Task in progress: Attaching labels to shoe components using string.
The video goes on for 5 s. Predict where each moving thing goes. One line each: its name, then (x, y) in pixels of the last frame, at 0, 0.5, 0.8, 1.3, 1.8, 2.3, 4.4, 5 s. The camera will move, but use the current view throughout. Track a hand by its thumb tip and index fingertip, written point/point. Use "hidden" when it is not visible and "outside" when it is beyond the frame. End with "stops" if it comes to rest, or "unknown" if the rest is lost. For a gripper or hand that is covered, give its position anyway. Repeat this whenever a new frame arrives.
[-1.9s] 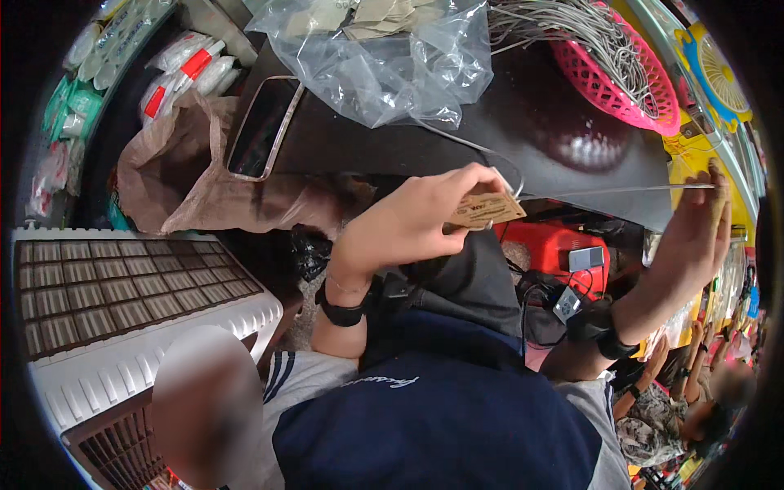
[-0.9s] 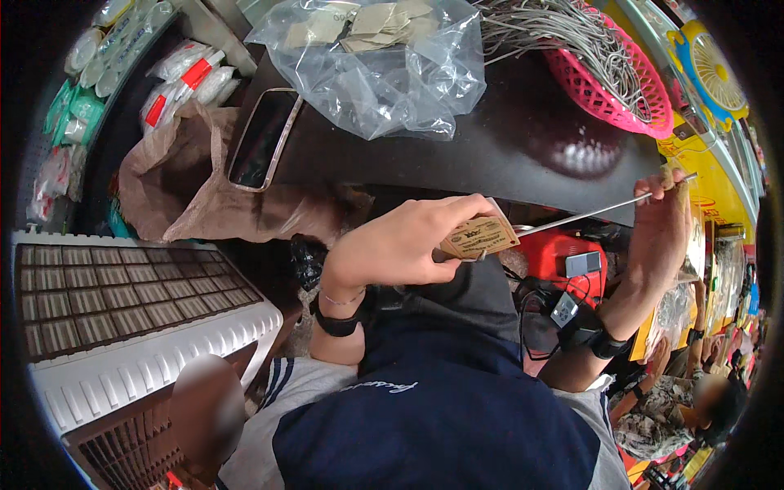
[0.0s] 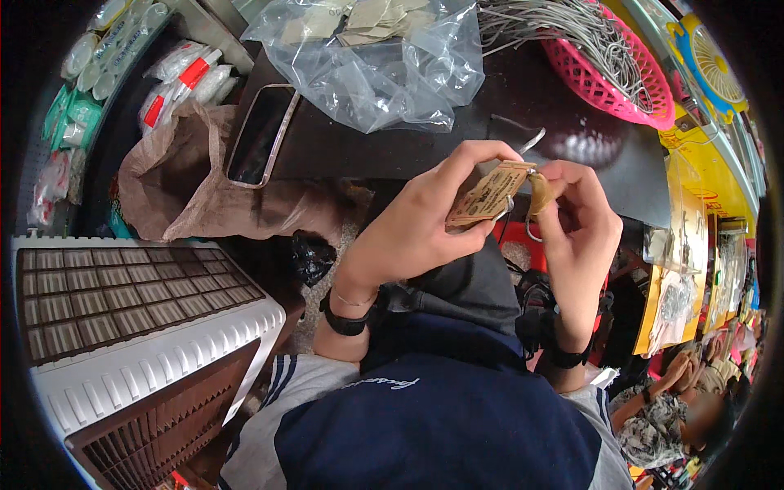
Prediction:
brown printed tag stack: (490, 195) (495, 200) (500, 197) (487, 210) (487, 216) (482, 205) (474, 165) (474, 164)
grey string: (532, 202) (528, 209) (524, 228) (524, 230) (533, 224) (543, 152) (519, 137) (516, 140)
left hand: (489, 227)/(507, 155) (494, 220)/(520, 166) (492, 214)/(518, 169) (480, 220)/(500, 188) (478, 239)/(506, 199) (465, 238)/(493, 185) (495, 230)/(476, 161) (486, 224)/(463, 167)
right hand: (540, 190)/(546, 175) (538, 187)/(556, 166) (534, 192)/(532, 173) (539, 229)/(525, 216) (555, 211)/(544, 201) (687, 189)/(680, 151) (510, 205)/(522, 193) (533, 189)/(536, 162)

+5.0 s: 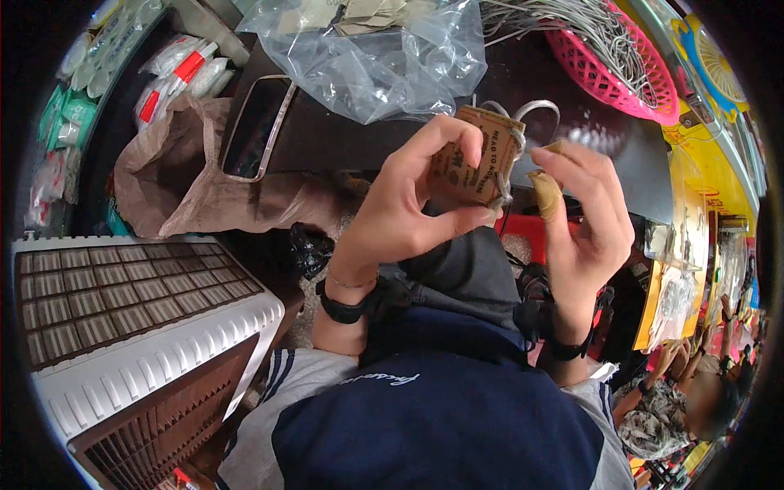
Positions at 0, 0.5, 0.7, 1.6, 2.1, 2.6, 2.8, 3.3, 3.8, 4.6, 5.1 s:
brown printed tag stack: (478, 157) (498, 171) (495, 170) (483, 196) (478, 173) (478, 175) (479, 175) (484, 173) (486, 169) (494, 183) (463, 150)
grey string: (522, 132) (543, 155) (541, 150) (549, 162) (519, 146) (520, 148) (519, 148) (525, 137) (523, 134) (555, 137) (501, 132)
left hand: (490, 218)/(466, 159) (503, 229)/(498, 178) (500, 228)/(491, 176) (478, 266)/(484, 197) (477, 245)/(464, 169) (486, 253)/(469, 178) (486, 244)/(467, 178) (490, 226)/(475, 183) (485, 215)/(473, 179) (492, 236)/(480, 198) (477, 228)/(447, 87)
right hand: (539, 183)/(543, 155) (535, 186)/(554, 166) (540, 178)/(556, 162) (549, 181)/(549, 159) (541, 183)/(539, 171) (514, 207)/(503, 208) (505, 208)/(499, 204) (530, 182)/(540, 164) (529, 176)/(539, 158) (589, 139)/(579, 128) (493, 221)/(499, 195)

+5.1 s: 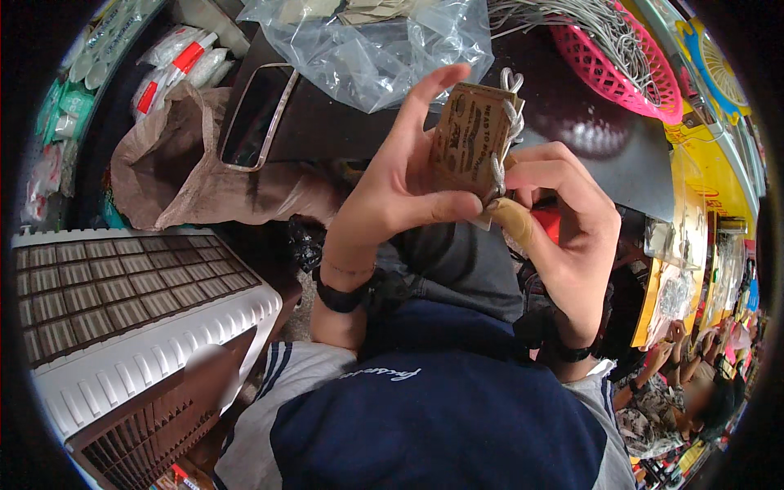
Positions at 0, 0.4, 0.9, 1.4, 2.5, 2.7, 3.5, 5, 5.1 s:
brown printed tag stack: (472, 140) (469, 145) (488, 187) (485, 188) (503, 233) (506, 238) (503, 230) (497, 249) (493, 250)
grey string: (511, 122) (505, 126) (538, 159) (548, 147) (587, 196) (591, 200) (590, 195) (534, 202) (530, 201)
left hand: (486, 219)/(456, 75) (481, 216)/(470, 84) (478, 264)/(502, 121) (489, 244)/(508, 140) (505, 253)/(526, 229) (511, 257)/(529, 239) (513, 222)/(532, 216) (510, 207)/(520, 185) (509, 205)/(519, 186)
right hand: (501, 213)/(508, 186) (503, 212)/(500, 189) (551, 175)/(526, 143) (530, 192)/(530, 163) (661, 146)/(636, 147) (669, 151)/(639, 124) (646, 185)/(648, 162) (538, 211)/(550, 193) (531, 213)/(543, 188)

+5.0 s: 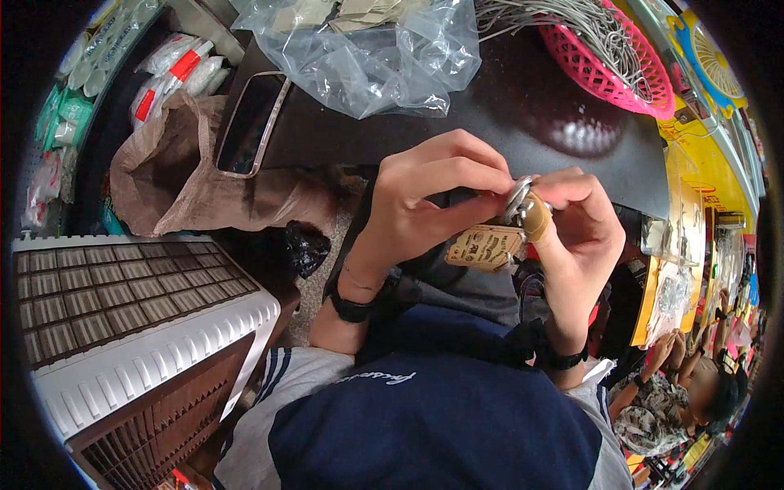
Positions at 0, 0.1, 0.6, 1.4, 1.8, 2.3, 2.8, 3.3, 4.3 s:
brown printed tag stack: (484, 247) (480, 249) (453, 216) (418, 250) (431, 264) (433, 262) (478, 269) (702, 237) hidden
grey string: (519, 200) (515, 200) (482, 196) (464, 188) (458, 167) (422, 176) (445, 190) (723, 215) hidden
left hand: (496, 206)/(504, 184) (495, 204)/(503, 184) (478, 171)/(479, 153) (453, 146)/(456, 129) (430, 121)/(436, 105) (395, 120)/(407, 105) (407, 135)/(413, 125) (388, 121)/(392, 95) (380, 51)/(379, 34)
right hand: (524, 209)/(535, 190) (518, 211)/(528, 186) (506, 222)/(508, 203) (455, 238)/(468, 175) (457, 235)/(457, 181) (446, 243)/(449, 214) (485, 255)/(470, 234) (716, 245)/(721, 240) (638, 72)/(630, 59)

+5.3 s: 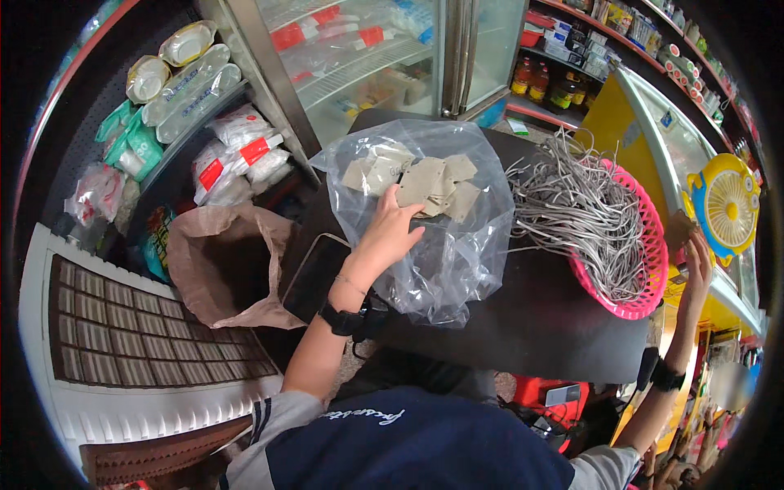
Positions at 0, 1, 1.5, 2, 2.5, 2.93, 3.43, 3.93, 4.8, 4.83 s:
brown printed tag: hidden (528, 298) (503, 331) (490, 342) (488, 329) (487, 330) (487, 331) (490, 318) stops
plain grey card tag: (421, 181) (430, 197) (475, 308) (476, 314) (481, 321) (482, 328) (483, 328) (489, 319) (500, 333) (500, 334)
left hand: (421, 231)/(421, 204) (413, 208)/(407, 198) (469, 294)/(474, 279) (479, 318)/(483, 301) (475, 320)/(482, 289) (471, 368)/(500, 296) (471, 368)/(499, 297) (484, 347)/(496, 285) (483, 321)/(487, 285) (484, 319)/(488, 282)
right hand: (691, 247)/(689, 233) (534, 311)/(541, 295) (513, 362)/(523, 338) (512, 349)/(517, 328) (485, 359)/(504, 327) (485, 365)/(502, 330) (487, 365)/(500, 329) (490, 358)/(504, 320) (520, 330)/(528, 311) (520, 329)/(527, 312)

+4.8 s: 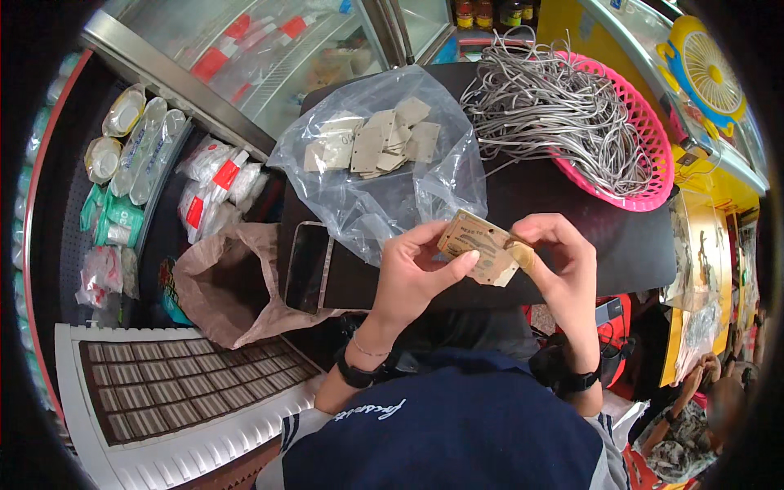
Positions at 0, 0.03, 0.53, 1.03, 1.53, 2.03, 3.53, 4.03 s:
brown printed tag: (480, 247) (481, 247) (484, 227) (463, 227) (432, 228) (396, 217) (432, 244) (441, 249)
plain grey card tag: (492, 265) (493, 266) (495, 252) (472, 251) (440, 250) (404, 232) (442, 260) (448, 263)
grey string: hidden hidden (514, 163) (514, 163) (511, 170) (492, 232) (499, 209) (495, 212)
left hand: (470, 256)/(465, 216) (471, 254)/(464, 212) (482, 243)/(487, 219) (458, 235)/(458, 209) (428, 237)/(427, 210) (413, 225)/(394, 196) (456, 277)/(452, 237) (463, 287)/(454, 242)
right hand: (516, 255)/(517, 231) (517, 254)/(517, 232) (535, 231)/(541, 222) (585, 197)/(595, 188) (515, 189)/(502, 167) (445, 317)/(441, 302) (493, 285)/(480, 268) (490, 289)/(480, 279)

